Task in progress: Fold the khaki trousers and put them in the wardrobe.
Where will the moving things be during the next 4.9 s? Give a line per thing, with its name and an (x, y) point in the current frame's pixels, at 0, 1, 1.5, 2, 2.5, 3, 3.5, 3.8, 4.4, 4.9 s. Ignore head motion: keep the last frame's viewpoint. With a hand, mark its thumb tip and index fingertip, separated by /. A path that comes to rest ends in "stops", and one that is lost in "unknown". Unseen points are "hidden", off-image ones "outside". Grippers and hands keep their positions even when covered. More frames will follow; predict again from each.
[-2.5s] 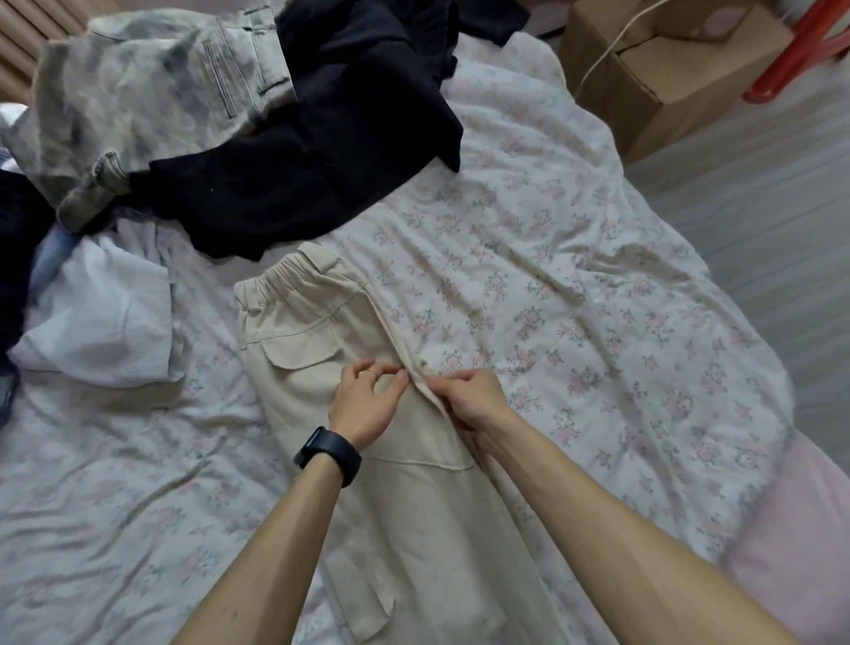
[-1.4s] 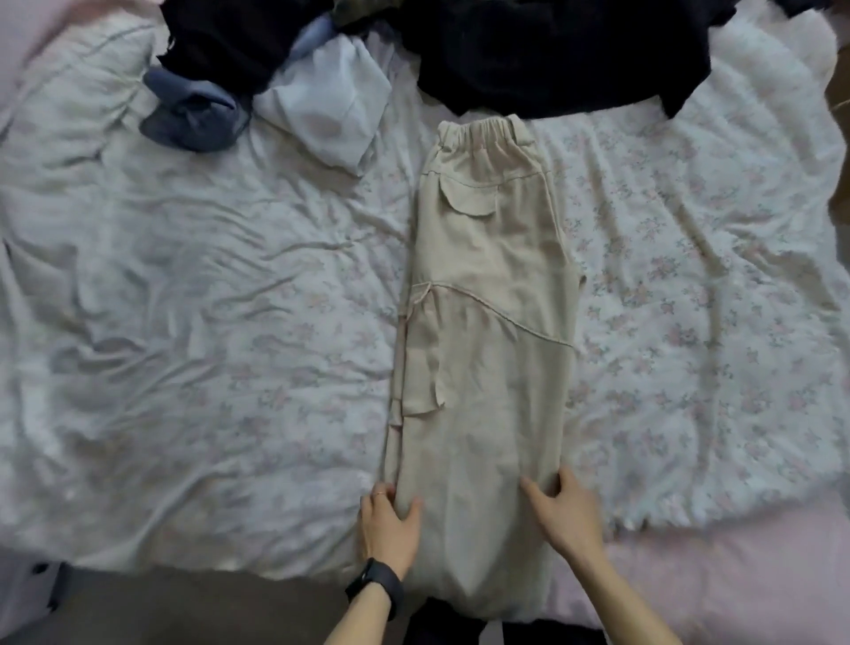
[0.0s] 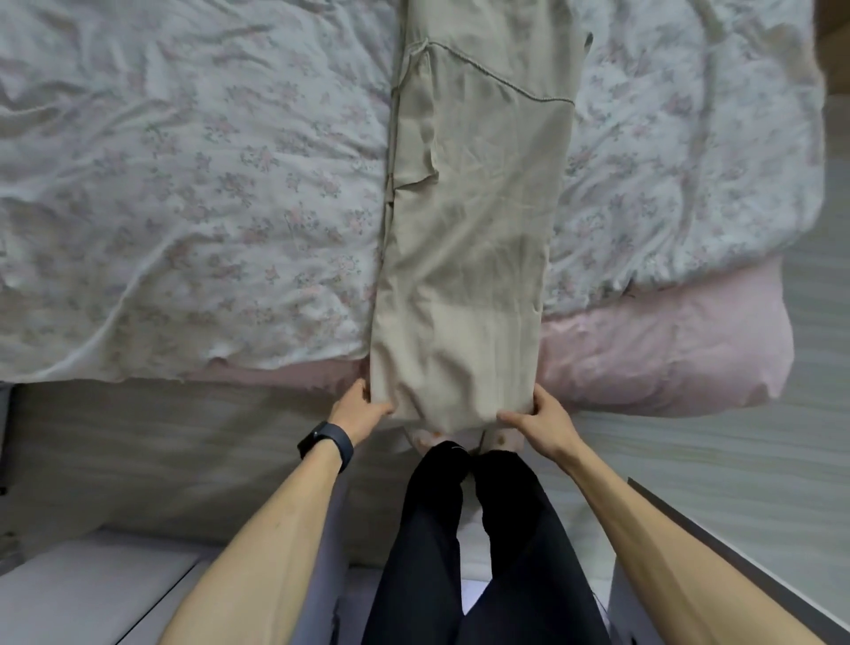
khaki trousers: (471, 186) (549, 275) (557, 314) (567, 352) (623, 348) (546, 161) (507, 57) (497, 17) (498, 35) (495, 70)
left hand: (393, 401)/(379, 386) (407, 531)/(403, 570) (415, 573)/(409, 624) (415, 611)/outside (409, 532)/(437, 537) (397, 53)/(372, 143) outside outside outside (474, 39)/outside
right hand: (500, 414)/(506, 393) (632, 549)/(625, 549) (651, 581)/(655, 601) (651, 615)/outside (775, 536)/(768, 531) (750, 24)/(741, 107) outside outside outside (542, 71)/(563, 28)

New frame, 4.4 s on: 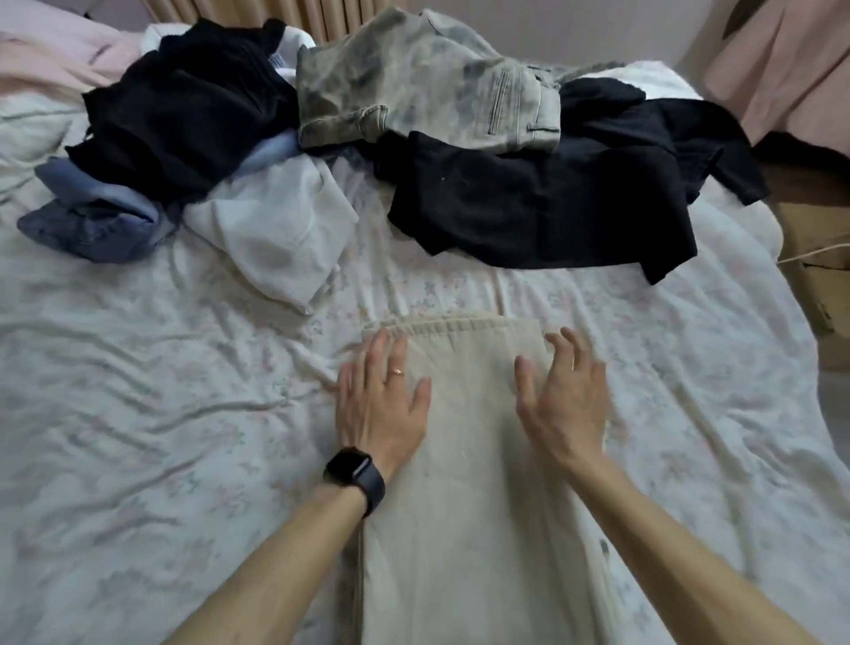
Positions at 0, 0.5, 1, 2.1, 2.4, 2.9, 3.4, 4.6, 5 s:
khaki trousers: (475, 485) (473, 534) (476, 528) (475, 529) outside outside outside outside outside
left hand: (421, 374)/(397, 334) (446, 491)/(436, 430) outside/(455, 604) outside outside outside outside (459, 622)/(451, 553) (462, 569)/(446, 543)
right hand: (523, 357)/(549, 338) (533, 538)/(554, 479) outside/(569, 627) outside outside outside outside/(566, 627) (493, 631)/(511, 562) outside/(565, 625)

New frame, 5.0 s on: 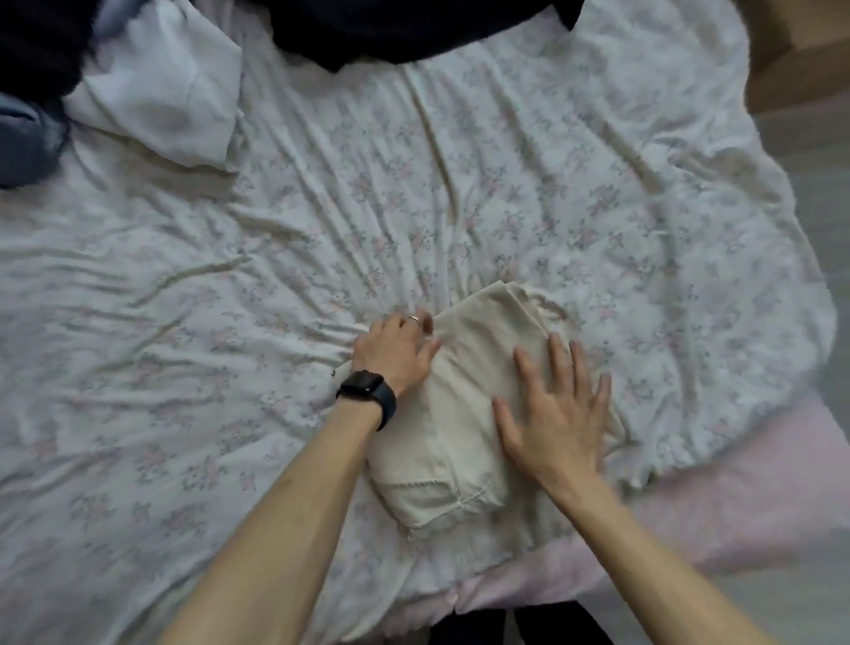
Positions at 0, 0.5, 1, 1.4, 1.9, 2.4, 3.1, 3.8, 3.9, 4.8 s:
khaki trousers: (467, 406) (487, 420) (477, 408) (486, 406) (486, 409) (523, 430) hidden hidden hidden hidden
left hand: (437, 338)/(423, 328) (434, 362)/(425, 369) (413, 403)/(379, 376) (429, 423)/(413, 359) (415, 433)/(405, 363) (429, 489)/(389, 381) unknown
right hand: (499, 398)/(524, 347) (554, 438)/(572, 437) (533, 391)/(540, 338) (548, 392)/(550, 341) (575, 418)/(566, 348) (627, 406)/(605, 317) unknown

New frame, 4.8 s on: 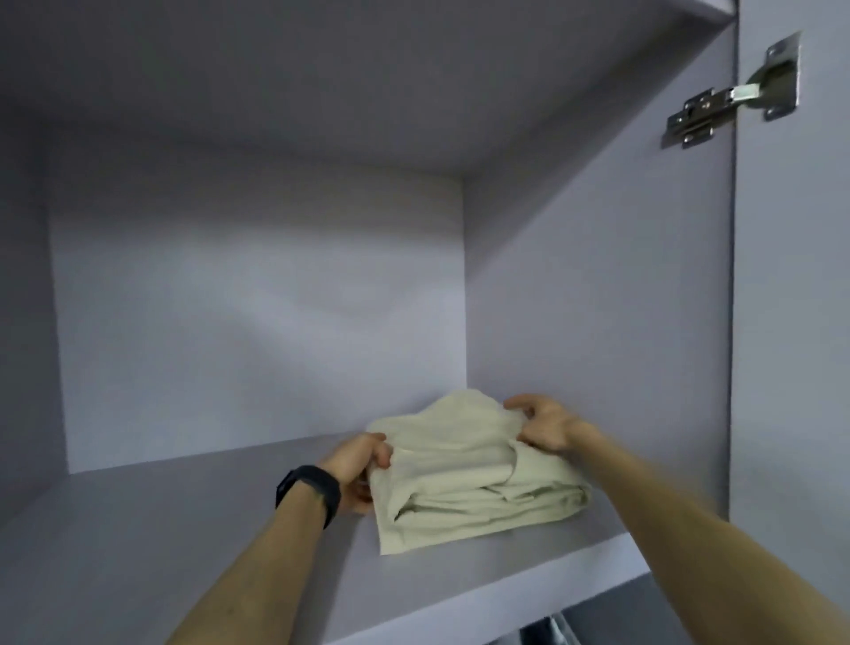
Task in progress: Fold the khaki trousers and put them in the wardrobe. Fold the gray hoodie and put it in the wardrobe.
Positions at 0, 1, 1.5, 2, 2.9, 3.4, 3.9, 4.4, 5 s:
khaki trousers: (467, 472) (465, 439) (449, 434) (437, 433) (440, 415) (449, 440) hidden hidden hidden
left hand: (384, 471)/(398, 449) (475, 453)/(438, 441) (447, 408)/(424, 406) (439, 416)/(415, 406) (450, 451)/(440, 427) (586, 531)/(578, 477) unknown
right hand: (524, 435)/(505, 405) (468, 445)/(463, 431) (450, 413)/(451, 415) (435, 412)/(444, 403) (458, 436)/(462, 416) (669, 604)/(647, 542) unknown

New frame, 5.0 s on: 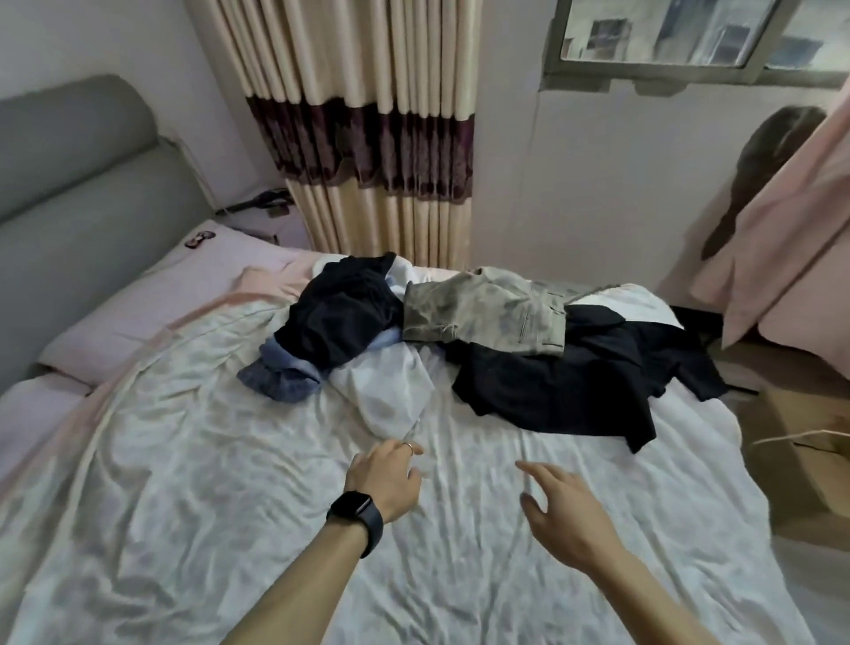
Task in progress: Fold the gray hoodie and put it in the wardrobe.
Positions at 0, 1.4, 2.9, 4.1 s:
gray hoodie: (385, 386) (386, 306) outside outside
left hand: (413, 464)/(420, 450) (339, 180)/(353, 191) outside (545, 637)/(534, 612)
right hand: (523, 492)/(517, 456) (421, 361)/(466, 318) outside (656, 631)/outside

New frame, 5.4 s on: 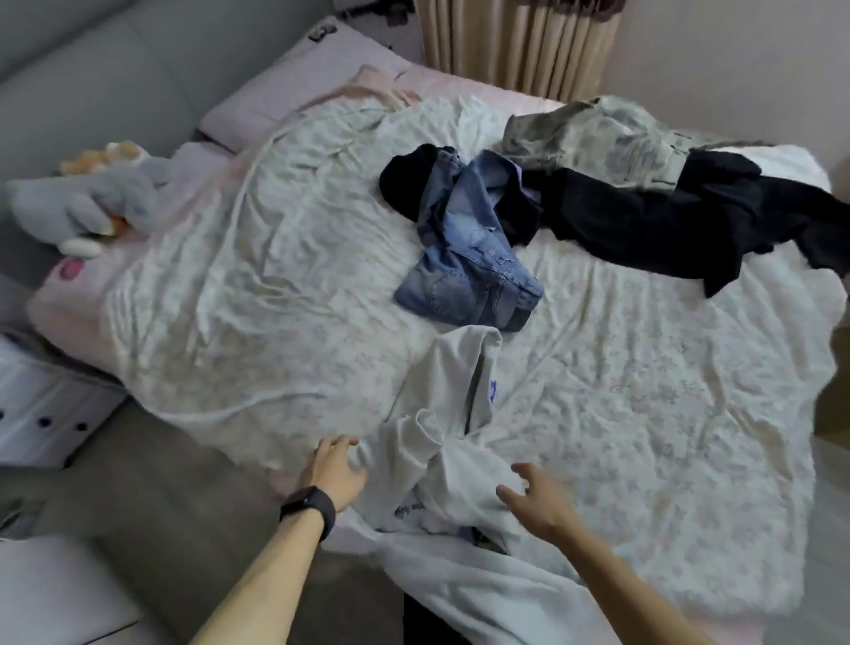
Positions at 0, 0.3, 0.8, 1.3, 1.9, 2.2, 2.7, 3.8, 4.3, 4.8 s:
gray hoodie: (445, 485) (450, 470) (457, 463) (706, 331) (664, 401) (643, 405) (591, 410) (603, 487) (601, 468) (611, 426)
left hand: (362, 466)/(357, 443) (435, 435)/(402, 408) (422, 432)/(419, 424) (652, 281)/(632, 240) (630, 490)/(575, 465) (514, 437)/(508, 429) (448, 409)/(430, 388) (405, 579)/(387, 555) (541, 507)/(537, 476) (595, 440)/(608, 419)
right hand: (496, 486)/(513, 465) (480, 443)/(507, 433) (495, 448)/(489, 426) (775, 365)/(807, 319) (612, 537)/(620, 532) (551, 524)/(554, 508) (502, 534)/(508, 547) outside (613, 553)/(642, 543) (650, 423)/(658, 411)

